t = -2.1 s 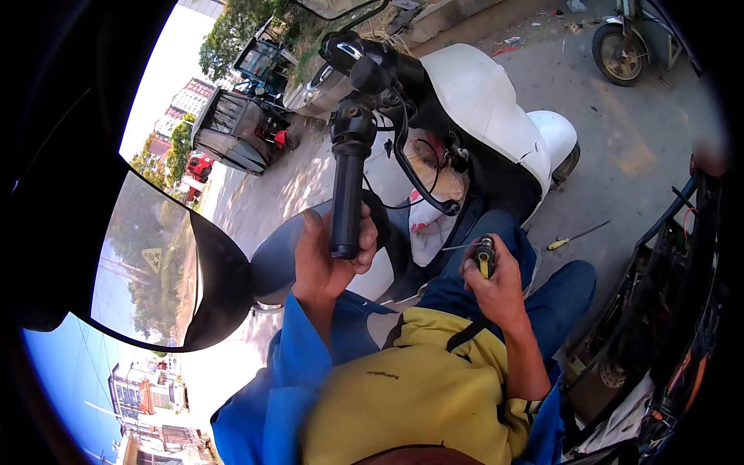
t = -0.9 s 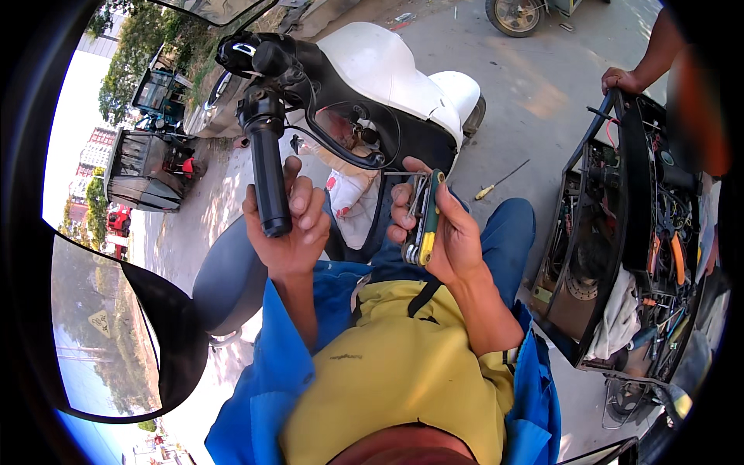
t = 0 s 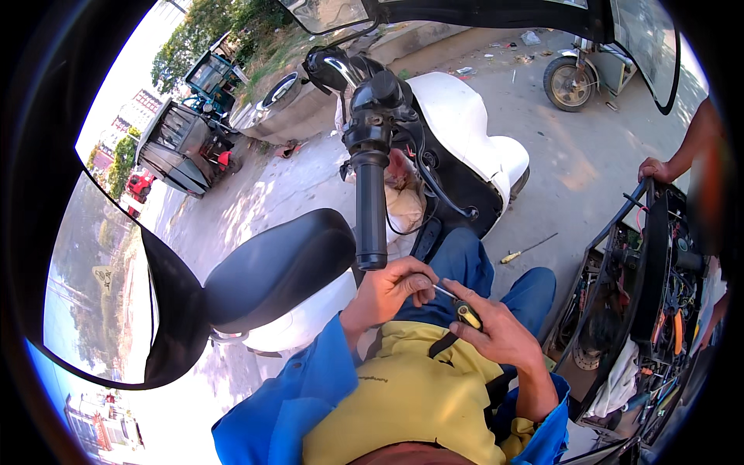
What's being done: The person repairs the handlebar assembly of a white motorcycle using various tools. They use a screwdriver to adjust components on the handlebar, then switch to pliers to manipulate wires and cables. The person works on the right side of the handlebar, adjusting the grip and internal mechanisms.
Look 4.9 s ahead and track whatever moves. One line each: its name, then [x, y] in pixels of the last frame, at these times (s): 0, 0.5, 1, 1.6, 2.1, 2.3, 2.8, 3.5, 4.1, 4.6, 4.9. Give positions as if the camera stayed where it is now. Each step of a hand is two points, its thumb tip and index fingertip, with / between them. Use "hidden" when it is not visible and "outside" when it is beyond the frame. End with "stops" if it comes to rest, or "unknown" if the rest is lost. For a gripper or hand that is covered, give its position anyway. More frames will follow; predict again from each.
yellow and black folding hex key set: [468, 316] [496, 205] [452, 149] [447, 151] [443, 147] [453, 147] [452, 150] [465, 159] [466, 153] [460, 152] [454, 146]
left hand: [423, 272]/[430, 276] [343, 185]/[370, 183] [342, 188]/[374, 179] [343, 186]/[375, 178] [347, 183]/[375, 178] [347, 184]/[370, 187] [350, 184]/[370, 186] [359, 179]/[384, 178] [365, 179]/[391, 176] [359, 178]/[385, 180] [355, 176]/[381, 180]
right hand: [456, 329]/[452, 281] [493, 223]/[480, 168] [466, 174]/[428, 147] [460, 159]/[429, 134] [451, 152]/[451, 146] [455, 161]/[449, 131] [465, 168]/[447, 134] [453, 133]/[451, 152] [459, 178]/[459, 135] [459, 175]/[457, 130] [456, 161]/[452, 118]

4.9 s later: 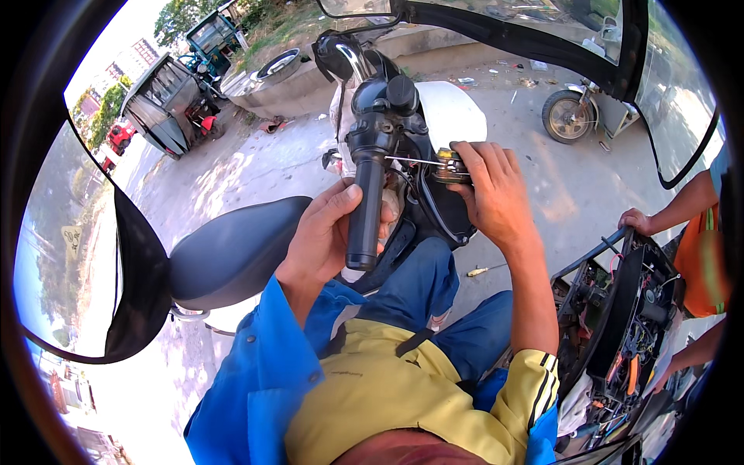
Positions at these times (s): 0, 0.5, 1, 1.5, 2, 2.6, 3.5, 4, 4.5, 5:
yellow and black folding hex key set: [455, 167] [479, 165] [447, 215] [433, 206] [433, 199] [444, 181] [435, 186] [433, 183] [431, 195] [431, 185]
right hand: [452, 182]/[460, 141] [484, 170]/[480, 148] [436, 227]/[445, 193] [416, 222]/[427, 181] [427, 210]/[429, 176] [437, 189]/[434, 172] [436, 198]/[431, 174] [438, 186]/[423, 176] [432, 175]/[417, 176] [419, 198]/[437, 170]

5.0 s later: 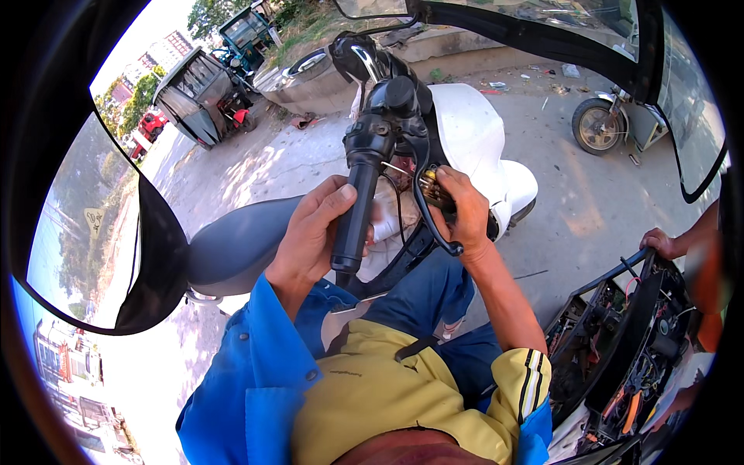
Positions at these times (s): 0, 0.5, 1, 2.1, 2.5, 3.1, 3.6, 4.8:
yellow and black folding hex key set: [435, 189] [439, 187] [441, 190] [446, 198] [445, 205] [440, 197] [446, 186] [443, 189]
right hand: [423, 202]/[441, 173] [438, 191]/[441, 183] [438, 211]/[442, 165] [438, 173]/[427, 187] [428, 170]/[423, 193] [434, 197]/[440, 170] [442, 189]/[447, 171] [441, 201]/[442, 163]

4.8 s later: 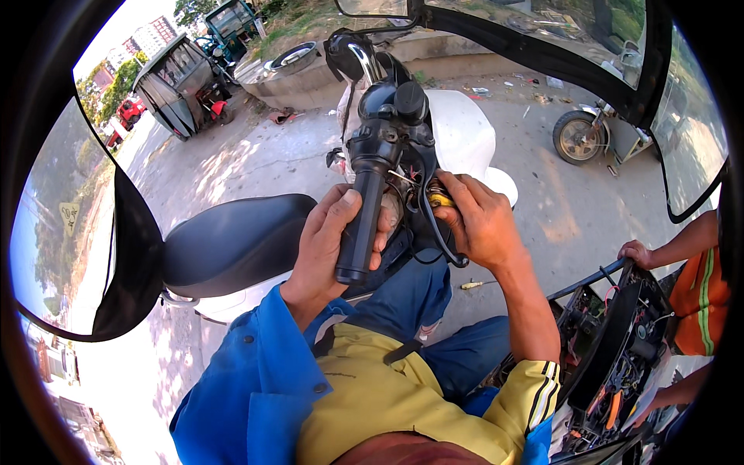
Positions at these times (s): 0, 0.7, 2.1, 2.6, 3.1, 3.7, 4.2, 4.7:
yellow and black folding hex key set: [441, 198] [441, 193] [453, 206] [455, 197] [512, 274] [484, 347] [618, 407] hidden
left hand: [348, 184]/[374, 196] [351, 186]/[373, 199] [352, 186]/[379, 197] [349, 190]/[384, 201] [349, 220]/[364, 225] [318, 216]/[331, 215] [417, 277]/[422, 304] [391, 211]/[395, 204]
right hand: [438, 210]/[442, 172] [438, 201]/[440, 182] [445, 178]/[435, 205] [451, 174]/[446, 200] [538, 258]/[510, 260] [508, 340]/[489, 331] [619, 406]/[640, 408] [465, 321]/[479, 312]

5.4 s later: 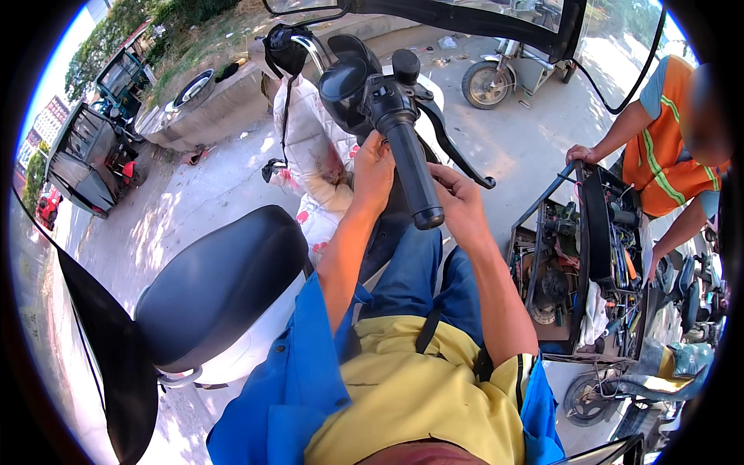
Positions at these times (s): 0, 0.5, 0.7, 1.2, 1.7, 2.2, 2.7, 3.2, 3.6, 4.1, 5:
thin black cable with wire ends: [435, 177] [443, 130] [424, 113] [410, 123] [385, 169] [366, 186] [372, 191] [398, 195] [433, 218] [421, 200] [453, 121]
left hand: [406, 143]/[403, 133] [405, 140]/[398, 124] [402, 133]/[385, 113] [397, 141]/[385, 119] [390, 141]/[383, 135] [378, 135]/[382, 133] [392, 135]/[392, 132] [401, 131]/[403, 133] [408, 134]/[412, 138] [385, 141]/[385, 137] [414, 150]/[409, 140]
right hand: [429, 179]/[420, 165] [456, 139]/[453, 131] [442, 119]/[434, 110] [432, 127]/[425, 114] [422, 177]/[411, 169] [407, 143]/[398, 143] [416, 145]/[409, 155] [431, 145]/[427, 161] [438, 134]/[429, 138] [421, 128]/[413, 136] [432, 138]/[441, 122]

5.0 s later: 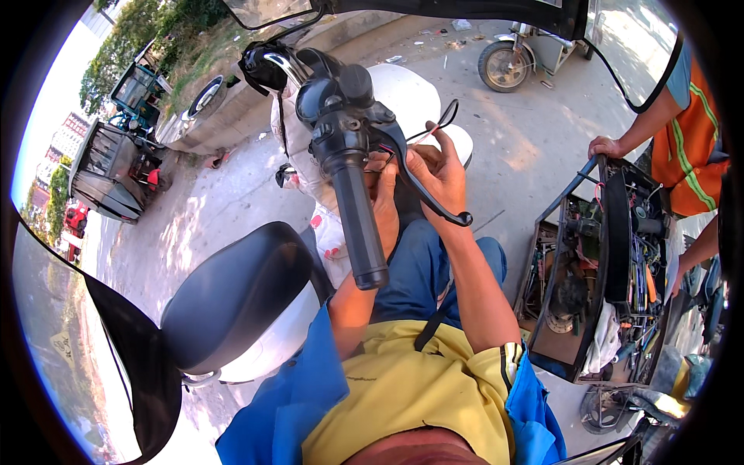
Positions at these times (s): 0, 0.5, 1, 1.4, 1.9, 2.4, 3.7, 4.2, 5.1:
thin black cable with wire ends: [442, 121] [469, 159] [462, 179] [461, 189] [496, 216] stops
orange-handled pliers: [650, 282] [650, 282] [650, 282] [650, 282] [650, 282] [650, 282] [654, 241] [651, 269] [666, 238]
left hand: [388, 168]/[382, 157] [378, 162]/[366, 151] [382, 176]/[376, 146] [388, 156]/[376, 151] [370, 158]/[361, 151] [367, 157]/[360, 151] [370, 173]/[366, 164] [376, 173]/[371, 167] [407, 173]/[402, 166]
right hand: [408, 151]/[421, 129] [404, 131]/[399, 125] [394, 141]/[400, 127] [403, 142]/[409, 129] [564, 221]/[571, 213] [639, 349]/[643, 346] [655, 251]/[655, 254] [655, 274]/[653, 277] [663, 237]/[654, 240]

